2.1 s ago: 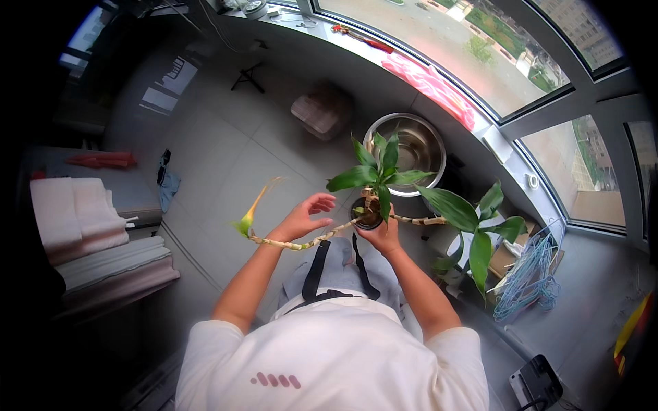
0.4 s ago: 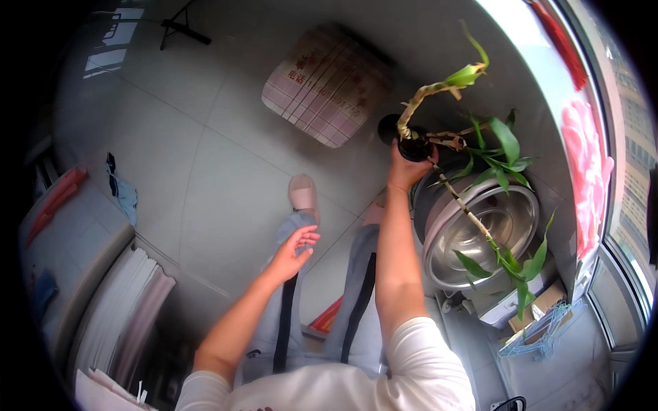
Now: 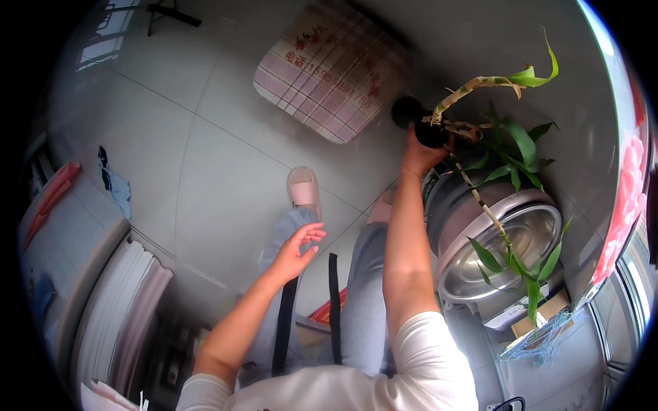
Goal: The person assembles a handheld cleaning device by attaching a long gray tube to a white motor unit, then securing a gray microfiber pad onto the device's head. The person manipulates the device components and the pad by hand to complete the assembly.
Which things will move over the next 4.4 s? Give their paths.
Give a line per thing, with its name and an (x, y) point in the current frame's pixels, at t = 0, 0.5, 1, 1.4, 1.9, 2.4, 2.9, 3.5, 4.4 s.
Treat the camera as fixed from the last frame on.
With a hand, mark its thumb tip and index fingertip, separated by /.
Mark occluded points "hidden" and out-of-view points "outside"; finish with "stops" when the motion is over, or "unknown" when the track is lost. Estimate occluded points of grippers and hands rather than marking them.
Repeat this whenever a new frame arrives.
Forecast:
lucky bamboo plant in dark vase: (433, 130) (422, 127) (423, 129) (426, 141) (474, 173) stops
left hand: (316, 250)/(321, 226) (316, 244)/(321, 221) (330, 254)/(336, 233) (335, 259)/(342, 236) (355, 287)/(366, 266) (416, 302)/(420, 272) (487, 263)/(475, 242) (474, 259)/(466, 246) (399, 285)/(395, 265)
right hand: (412, 123)/(449, 133) (403, 124)/(439, 132) (405, 126)/(441, 123) (398, 145)/(440, 143) (371, 232)/(393, 209) (427, 272)/(435, 261) (503, 260)/(505, 247) (505, 270)/(509, 256) (449, 294)/(461, 306)

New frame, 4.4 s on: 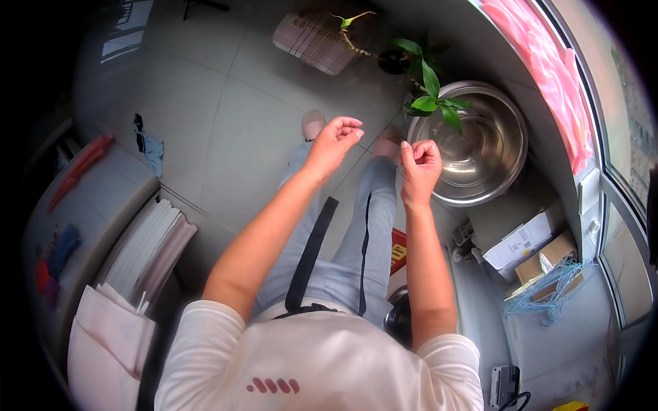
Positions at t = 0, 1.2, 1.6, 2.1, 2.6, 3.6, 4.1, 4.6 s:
left hand: (361, 133)/(360, 125) (378, 151)/(380, 140) (453, 228)/(453, 216) (423, 251)/(424, 242) (435, 307)/(438, 300) (435, 340)/(436, 336) (461, 329)/(462, 323) (479, 339)/(481, 333)
right hand: (404, 143)/(417, 156) (419, 181)/(424, 171) (463, 253)/(465, 248) (411, 282)/(414, 279) (412, 323)/(415, 322) (418, 352)/(419, 351) (427, 343)/(428, 342) (424, 349)/(425, 347)

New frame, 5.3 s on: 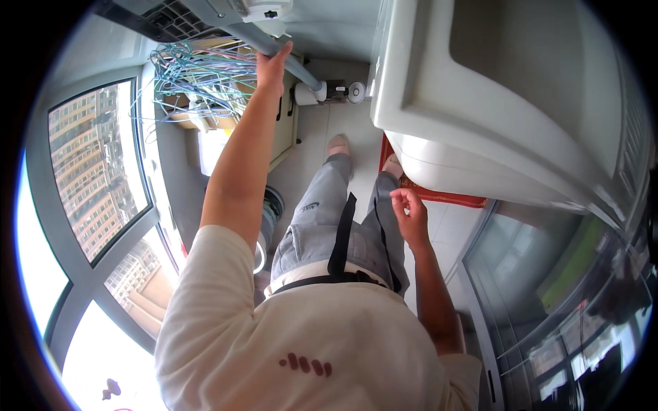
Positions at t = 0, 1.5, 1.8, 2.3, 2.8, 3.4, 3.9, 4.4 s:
white stick vacuum with gray tube: (318, 89) (310, 165) (308, 204) (288, 209) (255, 197) (299, 208) (373, 209) (475, 185)
left hand: (289, 41)/(276, 41) (150, 247)/(158, 249) (135, 402)/(143, 386) unknown
right hand: (395, 198)/(395, 195) (412, 201)/(411, 197) (402, 204)/(401, 201) (362, 212)/(369, 184) (366, 213)/(366, 197) (433, 268)/(442, 256) (477, 299)/(501, 282) (565, 316)/(587, 289)

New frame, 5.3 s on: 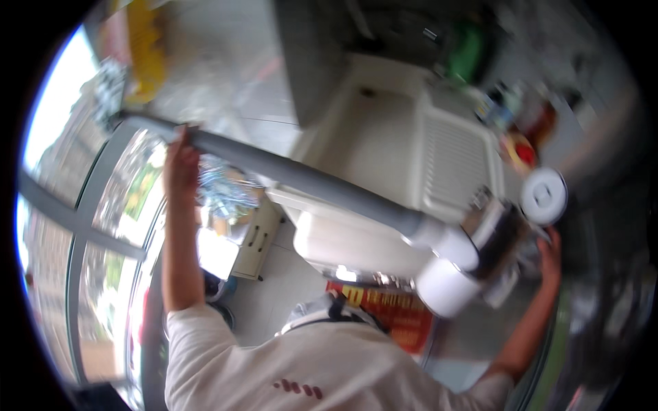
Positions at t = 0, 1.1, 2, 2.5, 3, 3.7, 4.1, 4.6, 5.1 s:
white stick vacuum with gray tube: (448, 242) (437, 205) (441, 214) (445, 214) (449, 211) (442, 209) stops
left hand: (182, 137)/(187, 127) (198, 182)/(201, 179) (224, 190)/(225, 189) (231, 194)/(230, 193) (236, 190)/(233, 192) (454, 178)/(444, 164) (467, 158)/(454, 177) (464, 156)/(454, 180) (464, 168)/(453, 181)
right hand: (538, 241)/(544, 224) (506, 165)/(501, 177) (508, 175)/(504, 189) (487, 147)/(482, 152) (465, 175)/(462, 165) (468, 147)/(464, 157) (468, 148)/(466, 159) stops

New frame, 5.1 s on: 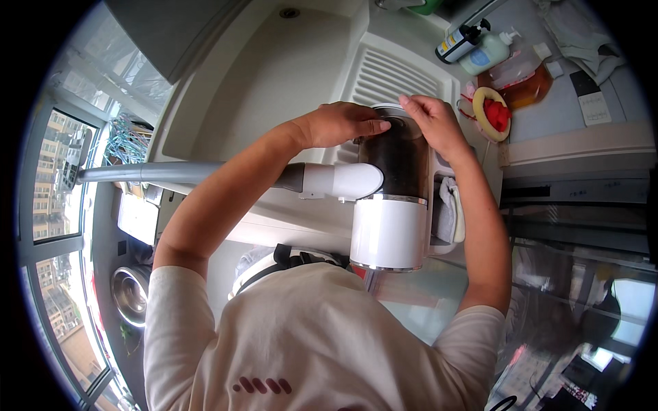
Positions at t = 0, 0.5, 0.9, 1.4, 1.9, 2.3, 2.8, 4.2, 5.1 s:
white stick vacuum with gray tube: (354, 181) (353, 180) (353, 180) (355, 181) (358, 184) (356, 185) (354, 169) (359, 149) (365, 147)
left hand: (390, 125)/(375, 137) (362, 137)/(375, 106) (351, 149)/(371, 113) (351, 144)/(369, 115) (357, 150)/(368, 111) (327, 206)/(326, 171) (306, 183)/(319, 148) (316, 140)/(336, 124) (321, 141)/(337, 125)
right hand: (400, 98)/(404, 109) (399, 99)/(402, 108) (399, 102)/(400, 112) (395, 106)/(395, 113) (400, 106)/(404, 123) (425, 142)/(421, 123) (466, 153)/(474, 106) (436, 153)/(433, 62) (532, 120)/(511, 39)

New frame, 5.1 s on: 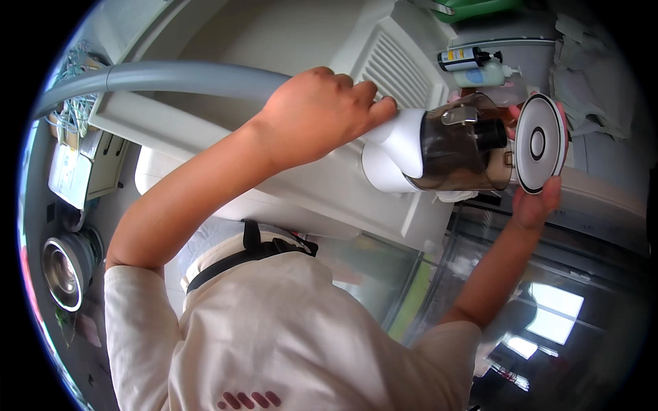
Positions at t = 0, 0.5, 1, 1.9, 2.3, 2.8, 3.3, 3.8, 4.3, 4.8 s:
white stick vacuum with gray tube: (403, 139) (435, 169) (411, 158) (433, 158) (454, 165) (464, 170) (463, 175) (430, 156) (409, 157) (407, 156)
left hand: (339, 114)/(366, 103) (475, 143)/(496, 120) (482, 151)/(483, 133) (478, 152)/(479, 128) (487, 154)/(491, 143) (474, 151)/(493, 139) (487, 174)/(505, 138) (466, 158)/(493, 115) (442, 164)/(474, 97) (452, 134)/(464, 108)
right hand: (562, 181)/(550, 105) (558, 182)/(549, 103) (543, 186)/(535, 101) (546, 188)/(547, 99) (544, 194)/(552, 102) (539, 216)/(558, 118) (531, 212)/(565, 122) (505, 196)/(536, 117) (469, 179)/(490, 110) (486, 179)/(492, 108)

